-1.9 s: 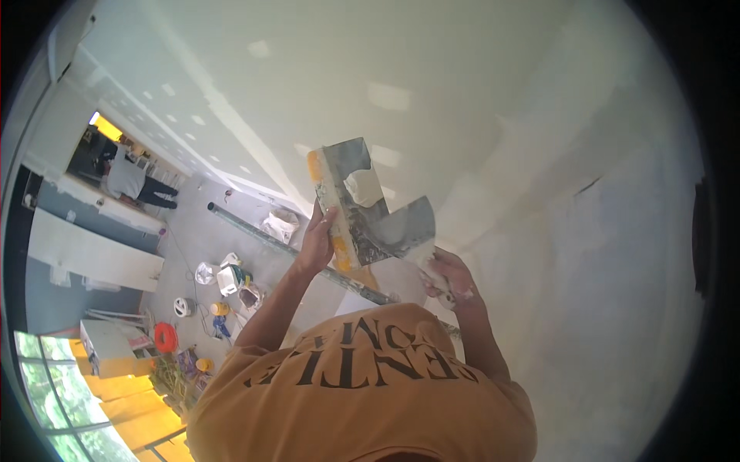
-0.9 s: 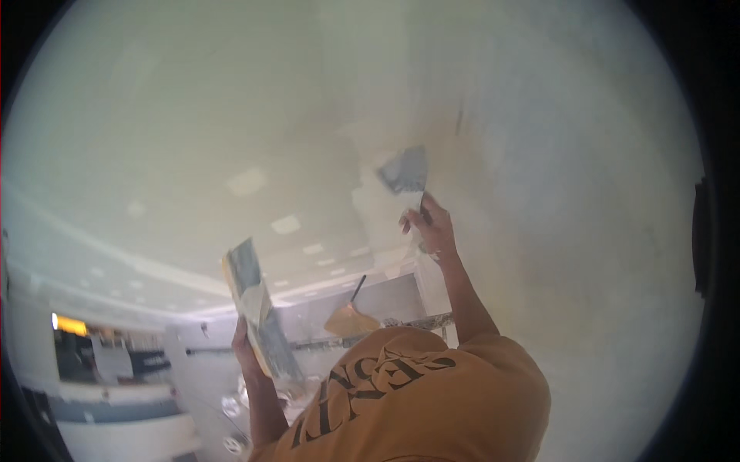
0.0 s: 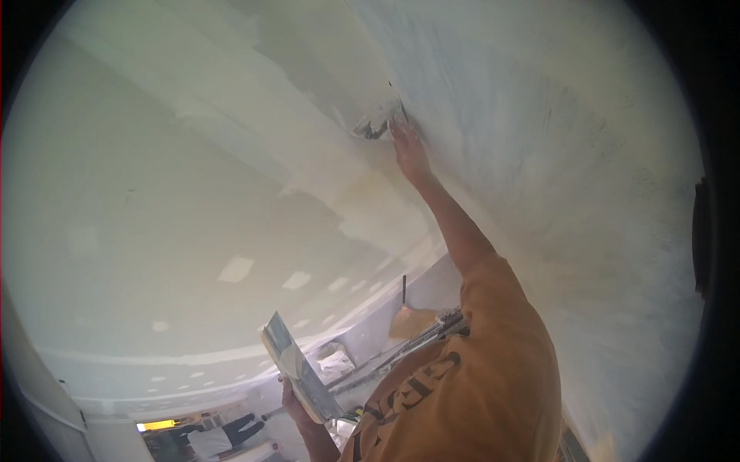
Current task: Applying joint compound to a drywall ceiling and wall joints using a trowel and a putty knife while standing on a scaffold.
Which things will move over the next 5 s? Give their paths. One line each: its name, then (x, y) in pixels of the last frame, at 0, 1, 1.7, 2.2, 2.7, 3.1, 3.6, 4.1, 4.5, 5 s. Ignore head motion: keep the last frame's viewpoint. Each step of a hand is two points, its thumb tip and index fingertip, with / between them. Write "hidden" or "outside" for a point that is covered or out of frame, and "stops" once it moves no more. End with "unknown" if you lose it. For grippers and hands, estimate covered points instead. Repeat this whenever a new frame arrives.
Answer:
rectangular steel trowel with yellow grip: (297, 367) (298, 366) (323, 321) (283, 343) (285, 342) (290, 343) (309, 346) (309, 350) stops
wide-blade putty knife: (384, 127) (377, 124) (338, 316) (380, 280) (351, 336) (339, 320) (350, 254) (371, 125) (385, 150) (358, 101)
left hand: (282, 375)/(297, 365) (281, 372)/(296, 362) (300, 335)/(313, 319) (266, 359)/(269, 336) (271, 360)/(262, 339) (274, 362)/(266, 337) (291, 358)/(290, 336) (289, 361)/(296, 342) (290, 362)/(296, 345) (286, 361)/(295, 348)
right hand: (398, 137)/(390, 117) (403, 144)/(393, 119) (367, 311)/(333, 310) (397, 305)/(377, 285) (371, 345)/(357, 338) (363, 330)/(348, 323) (374, 274)/(358, 261) (400, 144)/(383, 124) (407, 161)/(397, 141) (390, 123)/(374, 96)

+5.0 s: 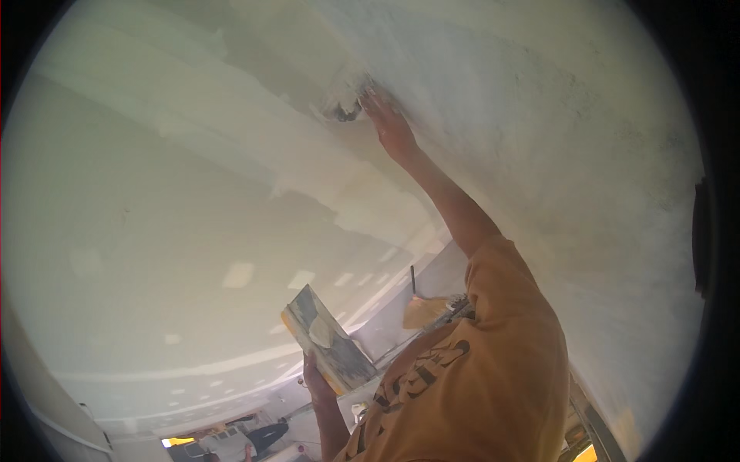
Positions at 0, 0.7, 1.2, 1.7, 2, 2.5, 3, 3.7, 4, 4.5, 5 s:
rectangular steel trowel with yellow grip: (327, 341) (326, 341) (327, 340) (326, 337) (326, 341) (328, 338) (328, 342) (331, 338) (330, 340) (331, 333) (337, 328)
wide-blade putty knife: (350, 104) (370, 121) (380, 133) (340, 94) (373, 125) (377, 126) (358, 111) (338, 93) (358, 111) (385, 153) (394, 201)
left hand: (308, 349)/(316, 337) (307, 352)/(315, 340) (311, 351)/(318, 337) (308, 347)/(318, 335) (308, 351)/(317, 339) (307, 349)/(317, 337) (310, 352)/(319, 338) (312, 348)/(322, 334) (311, 349)/(321, 336) (313, 345)/(321, 331) (322, 341)/(329, 323)
right hand: (381, 121)/(364, 99) (400, 140)/(381, 117) (408, 150)/(389, 126) (366, 112)/(349, 89) (398, 139)/(383, 117) (401, 144)/(383, 121) (382, 130)/(364, 103) (367, 112)/(345, 88) (384, 129)/(367, 105) (413, 169)/(396, 146) (401, 222)/(392, 202)

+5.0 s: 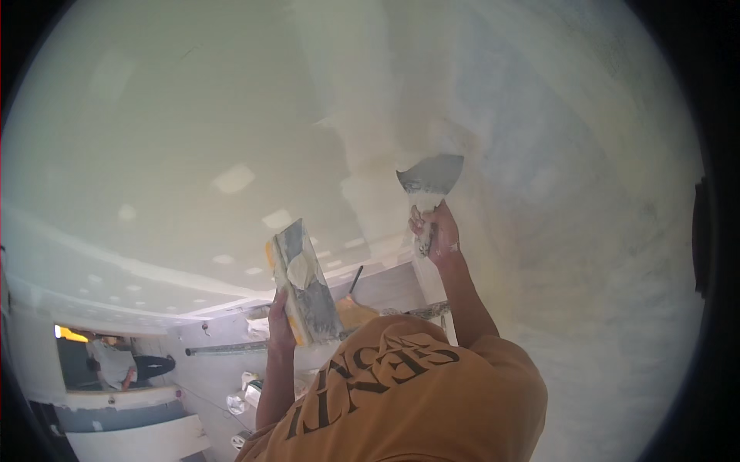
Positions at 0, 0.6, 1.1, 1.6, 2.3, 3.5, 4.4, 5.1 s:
rectangular steel trowel with yellow grip: (304, 283) (303, 285) (295, 293) (295, 295) (297, 297) (300, 298) (295, 268) (286, 285)
wide-blade putty knife: (428, 192) (426, 190) (436, 120) (432, 113) (431, 107) (428, 114) (418, 205) (424, 153)
left hand: (285, 289)/(297, 275) (285, 291)/(296, 278) (279, 297)/(294, 287) (277, 297)/(293, 289) (278, 299)/(297, 292) (282, 299)/(300, 292) (277, 273)/(294, 265) (269, 287)/(287, 282)
right hand: (426, 212)/(424, 192) (417, 206)/(420, 188) (418, 128)/(432, 123) (422, 115)/(442, 114) (426, 117)/(444, 110) (419, 121)/(439, 117) (429, 224)/(421, 199) (433, 173)/(436, 151)

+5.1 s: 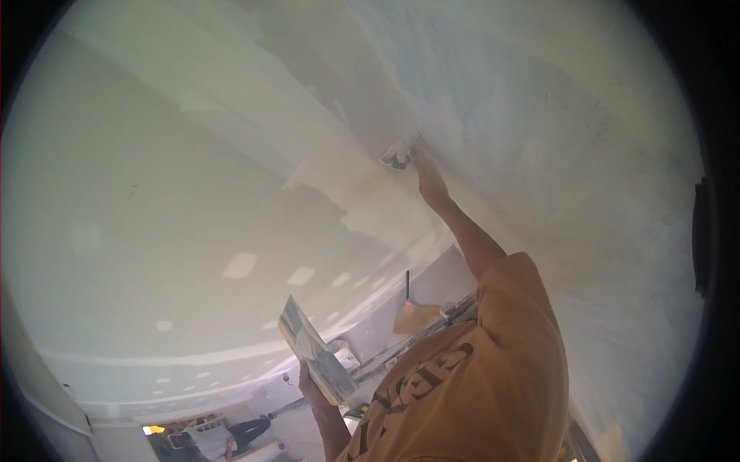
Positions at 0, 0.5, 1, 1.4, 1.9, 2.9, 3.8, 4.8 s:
rectangular steel trowel with yellow grip: (314, 351) (316, 349) (324, 340) (289, 328) (295, 334) (308, 352) (312, 352) (319, 356)
wide-blade putty knife: (401, 155) (418, 207) (373, 326) (384, 321) (354, 327) (401, 180) (358, 115) (391, 245)
left hand: (300, 359)/(315, 348) (302, 358)/(317, 347) (310, 347)/(324, 333) (279, 347)/(269, 328) (283, 355)/(273, 332) (288, 364)/(293, 342) (295, 363)/(301, 347) (300, 366)/(313, 352)
right hand: (421, 171)/(412, 148) (433, 231)/(425, 206) (407, 322)/(379, 320) (411, 331)/(396, 326) (377, 340)/(360, 333) (420, 194)/(412, 172) (387, 143)/(373, 120) (412, 264)/(401, 243)

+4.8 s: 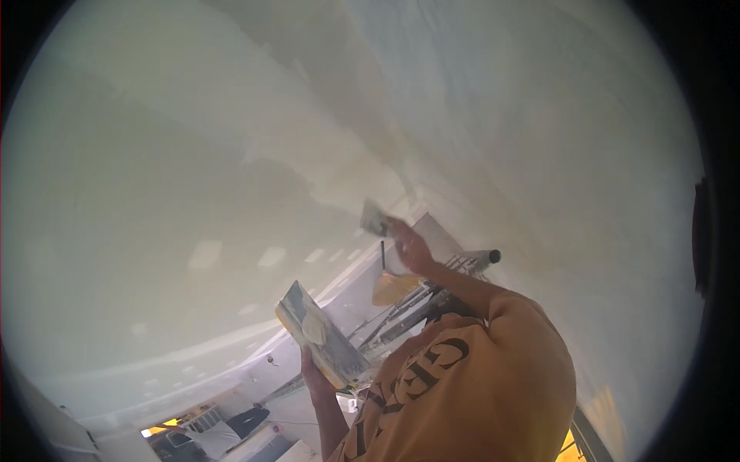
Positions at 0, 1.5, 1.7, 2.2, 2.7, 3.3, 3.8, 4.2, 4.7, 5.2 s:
rectangular steel trowel with yellow grip: (321, 335) (312, 365) (314, 365) (315, 374) (318, 376) (322, 376) (328, 398) outside outside outside
wide-blade putty knife: (379, 222) (370, 350) (367, 348) (353, 362) (338, 346) (343, 295) (322, 306) (244, 430) (346, 419) (333, 390)
left hand: (305, 346)/(314, 331) (304, 383)/(290, 364) (305, 383)/(294, 364) (306, 393)/(292, 369) (312, 395)/(291, 373) (309, 393)/(301, 372) (320, 418)/(315, 402) outside outside outside
right hand: (399, 239)/(389, 220) (389, 356)/(378, 352) (389, 356)/(378, 351) (375, 367)/(364, 363) (362, 355)/(353, 351) (366, 319)/(350, 303) (340, 326)/(331, 315) (280, 430)/(261, 422) (354, 419)/(350, 417) (345, 392)/(347, 389)

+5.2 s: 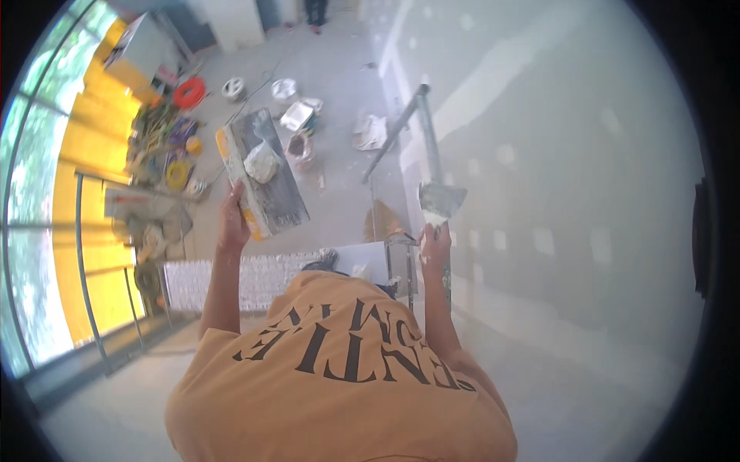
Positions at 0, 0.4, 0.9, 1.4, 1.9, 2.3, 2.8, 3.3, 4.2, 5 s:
rectangular steel trowel with yellow grip: (262, 174) (418, 166) (486, 244) (478, 251) (482, 244) (487, 253) (477, 249) (497, 251) (491, 266) (491, 294)
wide-blade putty knife: (438, 210) (450, 266) (484, 277) (490, 279) (487, 343) (483, 340) (497, 348) (470, 336) (494, 325) (526, 331)
left hand: (240, 180)/(250, 168) (402, 160)/(402, 143) (477, 240)/(485, 219) (479, 233)/(485, 237) (481, 233)/(486, 229) (485, 236)/(491, 231) (477, 235)/(483, 235) (488, 248)/(495, 231) (490, 252)/(500, 247) (489, 280)/(503, 265)
right hand: (428, 222)/(428, 225) (453, 285)/(449, 278) (481, 294)/(477, 284) (472, 307)/(495, 292) (470, 350)/(478, 345) (469, 359)/(470, 349) (482, 364)/(487, 352) (461, 356)/(459, 347) (469, 345)/(485, 337) (508, 344)/(515, 333)

